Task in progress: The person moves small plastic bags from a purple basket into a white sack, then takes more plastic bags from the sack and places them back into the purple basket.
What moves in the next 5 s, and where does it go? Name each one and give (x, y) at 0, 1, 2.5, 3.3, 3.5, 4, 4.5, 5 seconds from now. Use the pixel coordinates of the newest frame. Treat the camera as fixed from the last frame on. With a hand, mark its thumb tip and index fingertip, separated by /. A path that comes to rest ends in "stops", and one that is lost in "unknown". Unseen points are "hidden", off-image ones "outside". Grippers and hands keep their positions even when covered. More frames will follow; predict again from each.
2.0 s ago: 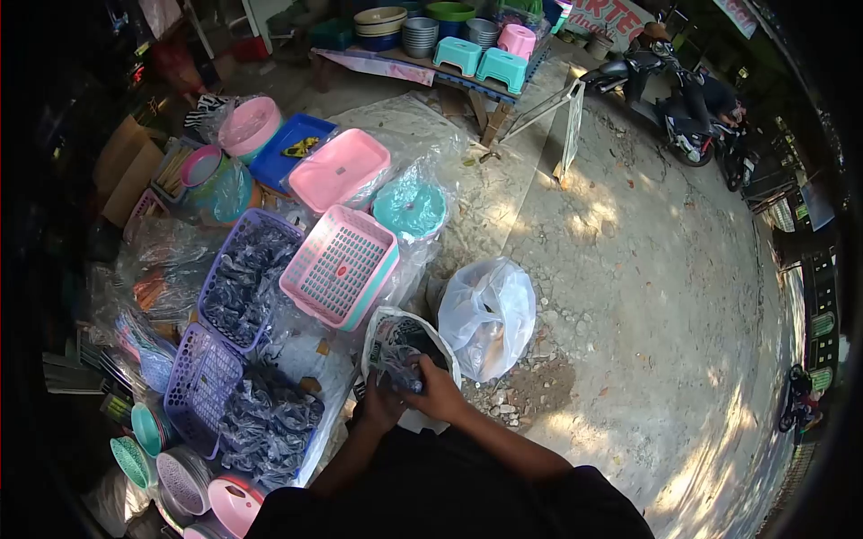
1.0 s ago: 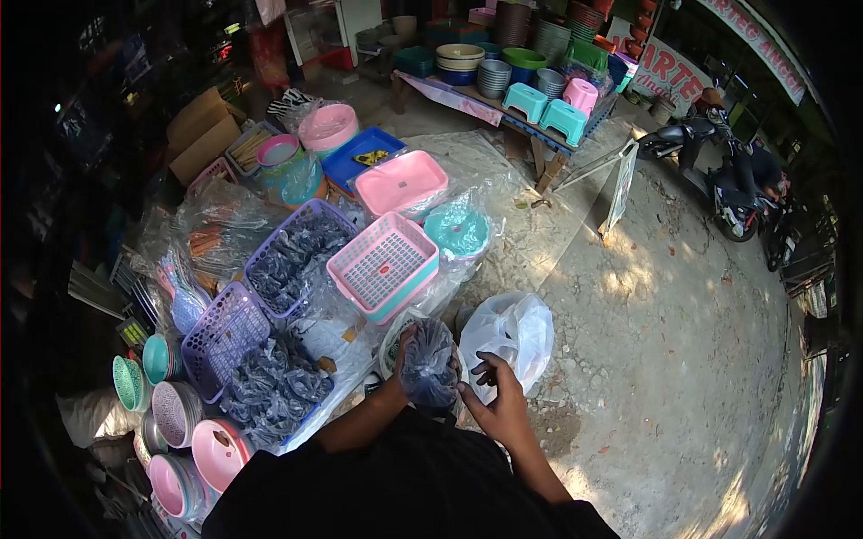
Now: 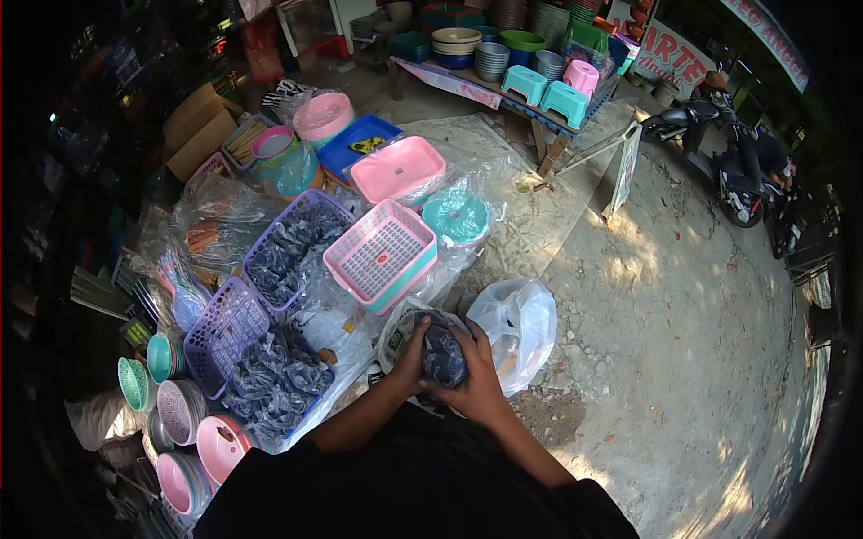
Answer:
small clear plastic bag of dark items: (442, 353) (503, 373) (317, 210) (301, 231) hidden hidden hidden hidden
left hand: (422, 318)/(450, 325) (421, 351)/(428, 347) (289, 354)/(296, 352) (348, 357)/(346, 353) (379, 371)/(363, 357) (390, 382)/(376, 369) (372, 391)/(356, 382) (371, 391)/(355, 381)
right hand: (430, 381)/(457, 328) (520, 364)/(507, 352) (319, 221)/(317, 202) (379, 348)/(379, 345) (423, 380)/(425, 370) (440, 375)/(449, 366) (442, 386)/(432, 375) (437, 376)/(430, 364)

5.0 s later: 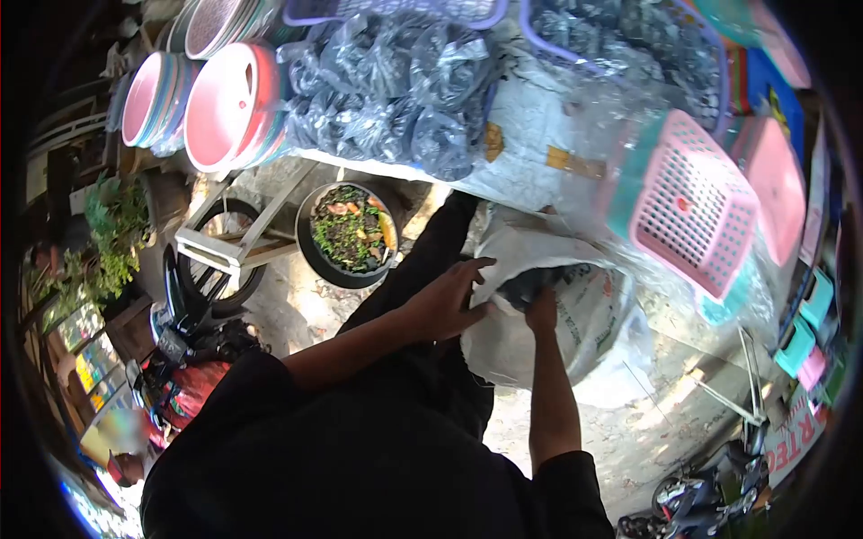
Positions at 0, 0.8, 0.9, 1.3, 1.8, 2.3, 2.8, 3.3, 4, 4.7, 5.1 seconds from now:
small clear plastic bag of dark items: (531, 284) (563, 520) (552, 474) (526, 460) (484, 423) (512, 449) (591, 478) (597, 474) (541, 421) (528, 55) outside
left hand: (488, 310)/(490, 262) (585, 401)/(603, 426) (576, 407)/(597, 423) (543, 394)/(580, 401) (482, 352)/(537, 360) (515, 362)/(539, 339) (550, 504)/(580, 461) (571, 465)/(588, 422) (539, 282)/(585, 320) (495, 48)/(536, 85) (415, 68)/(445, 95)
right hand: (526, 302)/(539, 284) (511, 523)/outside (501, 524)/(576, 535) (490, 511)/(559, 510) (464, 490)/(527, 481) (494, 470)/(584, 453) (614, 466)/(620, 434) (609, 475)/(615, 436) (539, 441)/(574, 419) (556, 88)/(573, 54) (547, 17)/outside

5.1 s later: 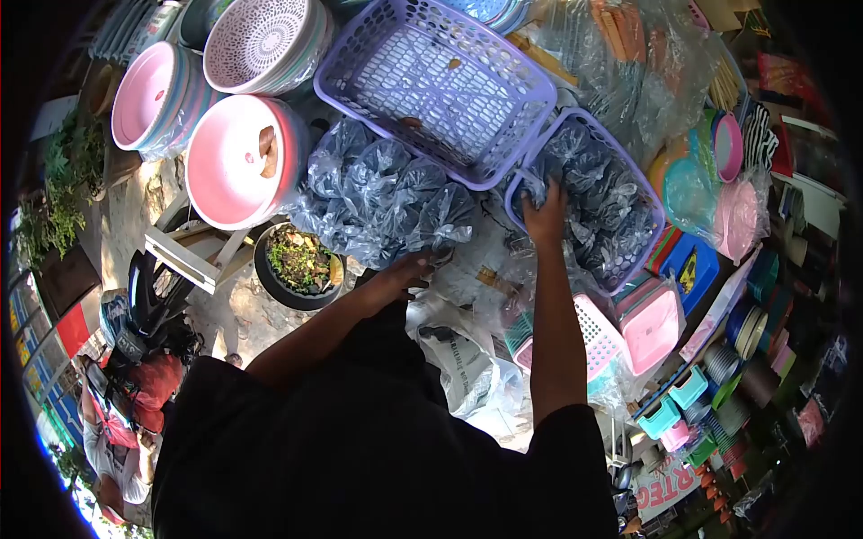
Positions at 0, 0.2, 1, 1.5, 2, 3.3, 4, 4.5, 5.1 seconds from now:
left hand: (424, 260)/(431, 258) (421, 265)/(425, 258) (465, 327)/(462, 312) (436, 356)/(455, 350) (432, 362)/(446, 350) (476, 479)/(457, 489) (471, 477)/(457, 483) (471, 473)/(459, 476) (443, 525)/(441, 512)
right hand: (529, 200)/(553, 179) (518, 205)/(546, 176) (454, 365)/(462, 362) (432, 358)/(439, 357) (421, 301)/(427, 303) (437, 520)/(454, 520) (423, 511)/(445, 517) (424, 510)/(451, 519) (444, 506)/(453, 493)

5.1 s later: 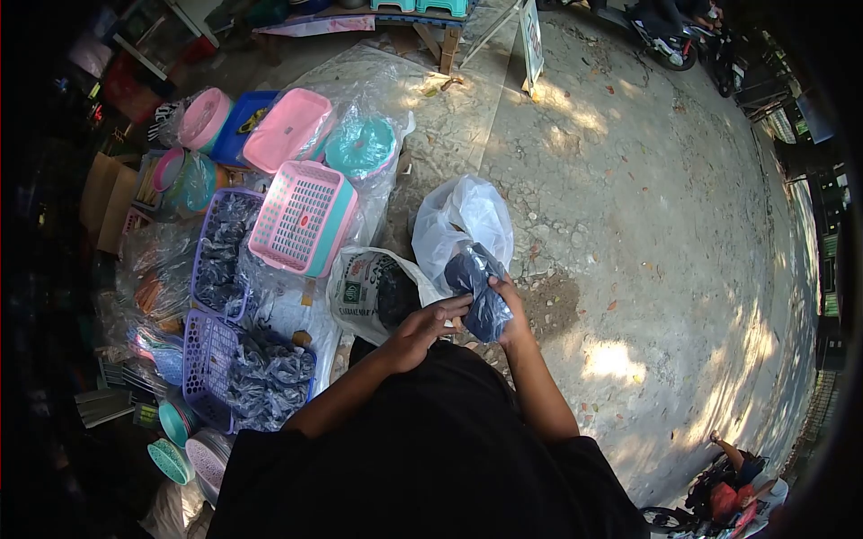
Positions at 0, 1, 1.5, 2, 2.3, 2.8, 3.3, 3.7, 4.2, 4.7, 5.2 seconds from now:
small clear plastic bag of dark items: (479, 290) (414, 298) (289, 340) (230, 308) (213, 281) (214, 280) hidden hidden hidden hidden hidden
small clear plastic bag of dark items: hidden hidden hidden hidden hidden hidden hidden hidden hidden (397, 300) (366, 324)
left hand: (438, 308)/(465, 298) (362, 312)/(372, 303) (269, 339)/(292, 318) (228, 342)/(243, 336) (232, 363)/(243, 355) (250, 348)/(258, 342) (327, 331)/(313, 323) (346, 321)/(339, 312) (356, 316)/(340, 315) (361, 327)/(339, 318) (351, 307)/(359, 301)
right hand: (491, 280)/(482, 266) (409, 296)/(408, 271) (285, 364)/(261, 307) (230, 311)/(212, 292) (217, 290)/(201, 271) (248, 317)/(242, 314) (397, 314)/(401, 303) (395, 302)/(399, 291) (391, 292)/(390, 281) (400, 305)/(397, 298) (377, 334)/(363, 325)

